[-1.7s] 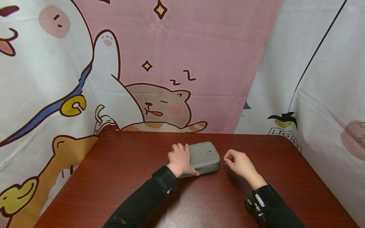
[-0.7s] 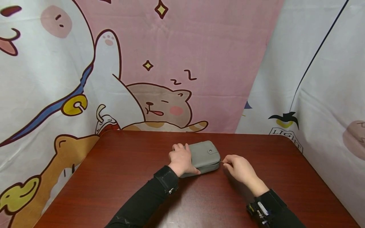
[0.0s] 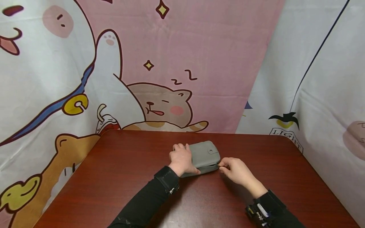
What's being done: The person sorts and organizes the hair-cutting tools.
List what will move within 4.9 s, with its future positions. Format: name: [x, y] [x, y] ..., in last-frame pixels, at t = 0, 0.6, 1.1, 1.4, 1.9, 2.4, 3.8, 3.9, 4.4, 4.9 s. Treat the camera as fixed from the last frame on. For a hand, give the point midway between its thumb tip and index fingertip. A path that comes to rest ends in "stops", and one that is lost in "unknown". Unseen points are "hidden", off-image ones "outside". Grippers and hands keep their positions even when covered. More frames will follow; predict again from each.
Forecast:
left hand: [195, 158] [195, 159] [195, 159] [195, 158] [195, 159] [195, 159] [197, 161] [195, 162] [183, 161] [177, 160]
right hand: [223, 169] [213, 173] [204, 175] [203, 175] [206, 170] [206, 163] stops

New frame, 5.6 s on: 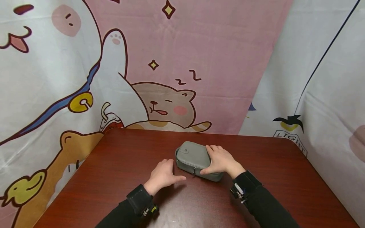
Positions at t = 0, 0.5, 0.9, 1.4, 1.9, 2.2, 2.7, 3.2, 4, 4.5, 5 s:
left hand: [181, 173] [193, 177] [194, 176] [193, 176] [193, 173] [191, 173] [187, 172] [180, 169] [174, 165] [173, 163] [172, 159]

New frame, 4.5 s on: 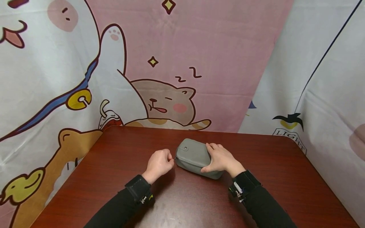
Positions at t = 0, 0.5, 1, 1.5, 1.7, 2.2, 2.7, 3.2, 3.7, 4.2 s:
left hand: [173, 162] [172, 157] [172, 154] [175, 150] [175, 149] [177, 146] [182, 143] [186, 141] [186, 142] [182, 139]

